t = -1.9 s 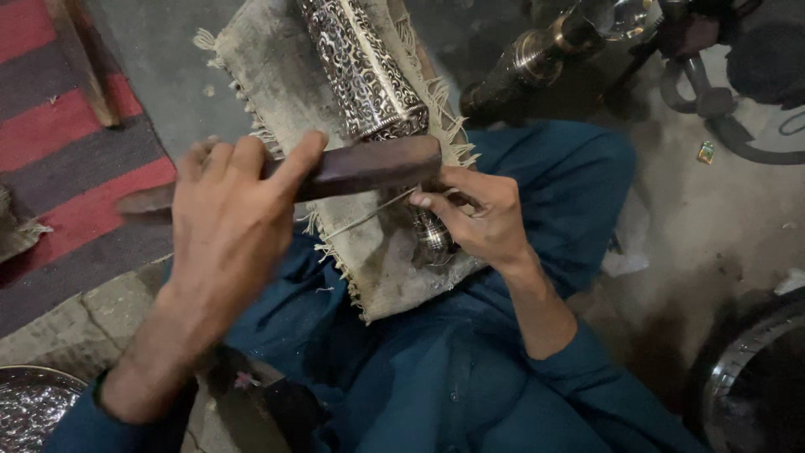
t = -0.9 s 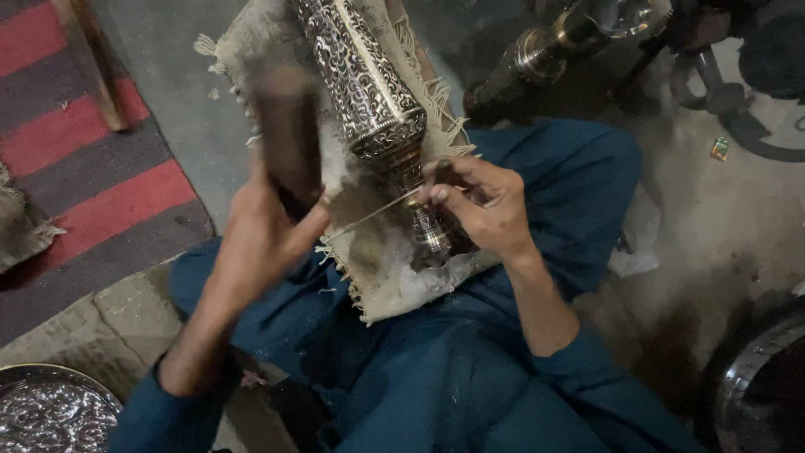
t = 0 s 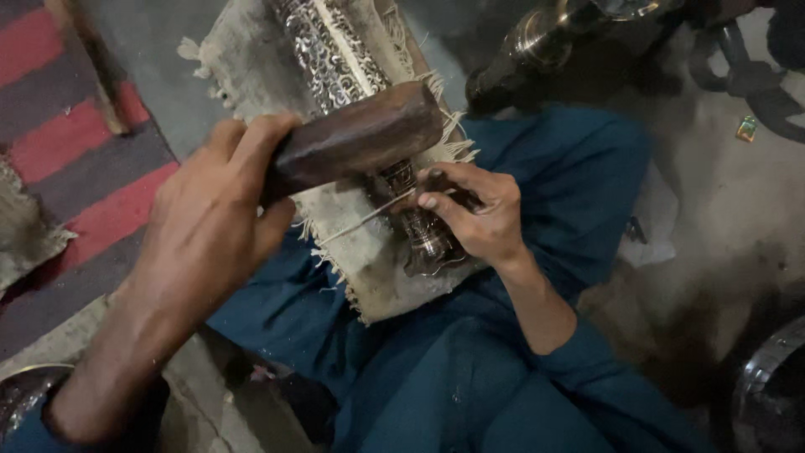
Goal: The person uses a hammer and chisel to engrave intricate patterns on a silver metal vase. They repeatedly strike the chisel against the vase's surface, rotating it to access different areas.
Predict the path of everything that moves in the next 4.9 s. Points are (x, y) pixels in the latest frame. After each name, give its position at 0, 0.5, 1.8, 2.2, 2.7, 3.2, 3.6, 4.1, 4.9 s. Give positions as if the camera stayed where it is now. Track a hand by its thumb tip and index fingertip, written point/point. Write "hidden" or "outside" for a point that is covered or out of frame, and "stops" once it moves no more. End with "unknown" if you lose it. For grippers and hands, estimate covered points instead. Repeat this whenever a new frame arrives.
dark wooden mallet stick: (287, 164) (273, 180) (274, 146) (225, 221) (232, 240) (252, 213) (215, 200) (235, 197) (226, 191)
small metal chisel: (428, 184) hidden (411, 191) (454, 159) (413, 148) (396, 147) hidden hidden hidden
left hand: (280, 203)/(284, 126) (280, 181)/(308, 131) (277, 184)/(291, 111) (272, 230)/(232, 175) (301, 234)/(251, 202) (265, 251)/(235, 181) (215, 201)/(257, 132) (225, 240)/(225, 146) (217, 188)/(230, 132)
right hand: (423, 198)/(427, 172) (421, 204)/(420, 182) (411, 207)/(405, 186) (456, 165)/(454, 149) (404, 156)/(400, 131) (392, 155)/(387, 133) (383, 163)/(383, 145) (376, 167)/(377, 152) (368, 177)/(369, 162)

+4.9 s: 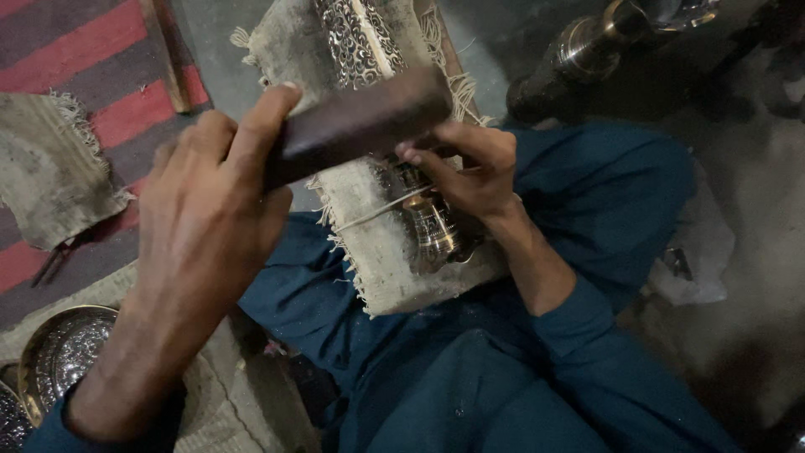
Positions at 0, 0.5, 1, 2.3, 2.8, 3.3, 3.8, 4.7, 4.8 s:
dark wooden mallet stick: (279, 151) (253, 149) (267, 157) (277, 122) (296, 120) (268, 117) (264, 118) (269, 248) (181, 315)
small metal chisel: hidden hidden hidden (410, 151) (410, 153) hidden hidden (479, 111) (475, 96)
left hand: (272, 148)/(290, 97) (273, 138)/(286, 97) (250, 152)/(273, 107) (238, 168)/(266, 85) (258, 128)/(300, 86) (270, 139)/(309, 76) (258, 125)/(309, 69) (327, 232)/(305, 182) (375, 209)/(373, 179)
right hand: (409, 157)/(411, 142) (410, 154)/(408, 135) (405, 157)/(403, 143) (403, 163)/(405, 140) (404, 164)/(406, 145) (405, 166)/(402, 158) (413, 161)/(409, 143) (474, 109)/(476, 90) (473, 100)/(474, 80)

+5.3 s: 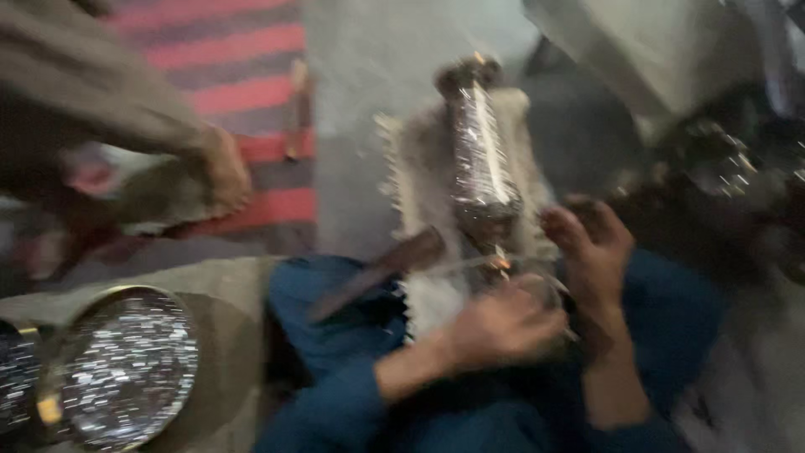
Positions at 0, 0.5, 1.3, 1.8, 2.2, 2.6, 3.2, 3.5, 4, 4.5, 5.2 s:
dark wooden mallet stick: (377, 273) (394, 267) (403, 224) (426, 229) (419, 230) (417, 227) (413, 229) (433, 237) (409, 212) (443, 215) (422, 213)
small metal chisel: (569, 216) (524, 240) hidden hidden hidden hidden (501, 251) (527, 245) (518, 251) (508, 258) hidden
engraved silver vase: (483, 182) (493, 198) stops
left hand: (547, 338)/(552, 325) (419, 290)/(410, 261) (408, 226)/(439, 193) (406, 252)/(425, 204) (414, 224)/(440, 200) (411, 226)/(428, 202) (396, 231)/(418, 207) (424, 268)/(414, 214) (384, 223)/(437, 189) (394, 246)/(426, 188) (399, 209)/(429, 193)
right hand: (563, 215)/(566, 204) (516, 248)/(515, 228) (508, 251)/(512, 235) (512, 252)/(524, 243) (518, 253)/(521, 242) (515, 253)/(516, 245) (511, 250)/(515, 235) (518, 252)/(518, 235) (494, 260)/(500, 255) (496, 265)/(504, 251) (489, 265)/(496, 264)

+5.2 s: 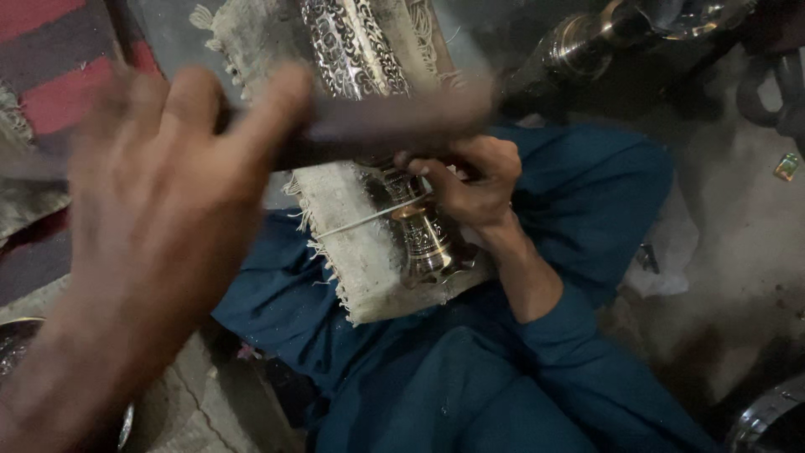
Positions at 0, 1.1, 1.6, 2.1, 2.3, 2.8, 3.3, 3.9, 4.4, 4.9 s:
dark wooden mallet stick: (245, 136) (275, 229) (280, 238) (280, 238) (297, 238) (282, 231) (280, 227) (270, 231) (272, 215) (278, 213)
small metal chisel: hidden (492, 119) (492, 105) (437, 147) (428, 156) (433, 151) (446, 150) hidden hidden (452, 144)
engraved silver vase: (365, 78) (365, 78) (378, 92) (383, 118) stops
left hand: (253, 120)/(286, 85) (291, 251)/(276, 193) (507, 243)/(505, 223) (393, 232)/(383, 217) (324, 252)/(314, 210) (327, 243)/(275, 191) (313, 227)/(276, 172) (312, 212)/(273, 178) (291, 186)/(290, 154) (304, 206)/(272, 162)
right hand: (412, 158)/(420, 154) (484, 122)/(492, 99) (487, 111)/(489, 94) (430, 160)/(422, 134) (427, 164)/(414, 140) (429, 155)/(420, 141) (438, 157)/(433, 135) (440, 156)/(435, 144) (440, 153)/(429, 138) (442, 149)/(437, 130)

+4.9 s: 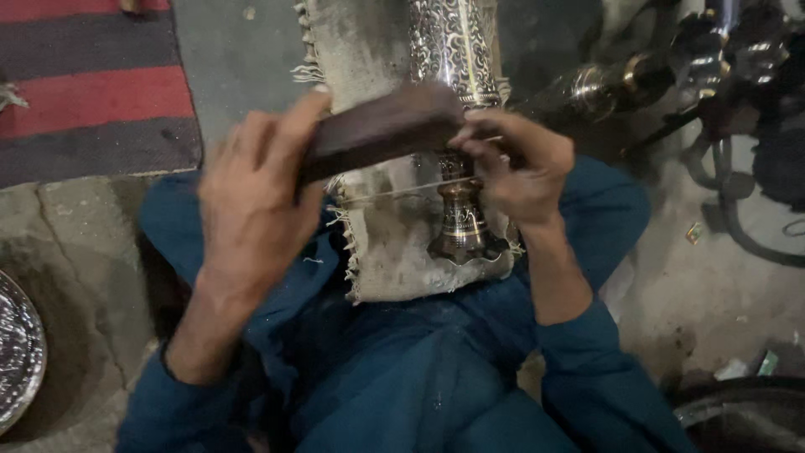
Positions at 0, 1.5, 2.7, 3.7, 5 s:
dark wooden mallet stick: (321, 148) (329, 136) (345, 124) (373, 74) (382, 78)
small metal chisel: (478, 132) hidden (478, 134) (458, 146) (437, 148)
left hand: (318, 162)/(317, 101) (319, 116)/(376, 76) (336, 151)/(328, 76) (326, 106)/(374, 19) (314, 123)/(386, 28)
right hand: (466, 137)/(470, 115) (453, 154)/(463, 146) (460, 139)/(465, 120) (448, 152)/(456, 135) (435, 155)/(436, 149)

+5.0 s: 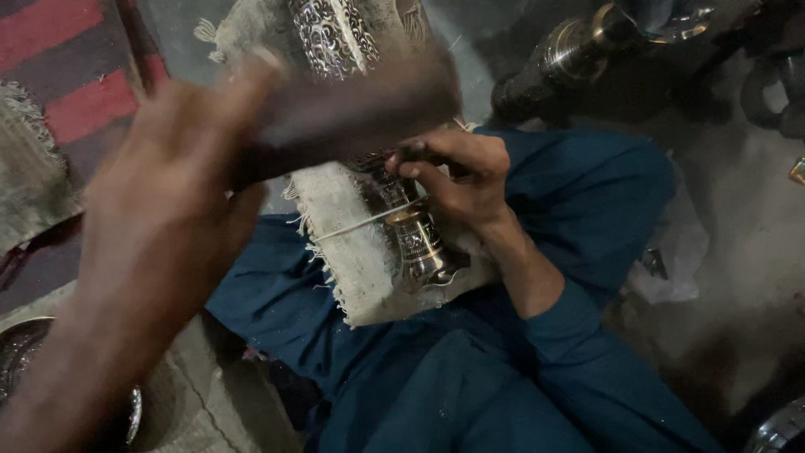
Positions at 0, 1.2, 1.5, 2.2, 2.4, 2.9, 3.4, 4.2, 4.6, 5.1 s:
dark wooden mallet stick: (258, 138) (282, 230) (282, 230) (283, 203) (292, 194) (286, 198) (284, 202) (276, 192) (292, 177) (239, 188)
small metal chisel: (407, 154) (465, 127) (424, 146) (416, 153) (419, 151) (425, 152) (423, 152) (420, 152) (437, 140) hidden
engraved silver vase: (355, 76) (371, 104) (370, 111) stops
left hand: (251, 176)/(271, 81) (478, 262)/(491, 262) (378, 230)/(373, 209) (307, 226)/(255, 168) (304, 222)/(261, 151) (305, 212)/(257, 156) (286, 193)/(263, 159) (286, 204)/(246, 146) (310, 204)/(262, 150) (255, 170)/(289, 116)
right hand: (407, 160)/(406, 155) (458, 136)/(457, 110) (414, 162)/(406, 132) (414, 158)/(402, 138) (419, 158)/(407, 139) (416, 161)/(413, 143) (420, 157)/(413, 144) (420, 156)/(410, 148) (432, 149)/(425, 126) (417, 163)/(424, 147)

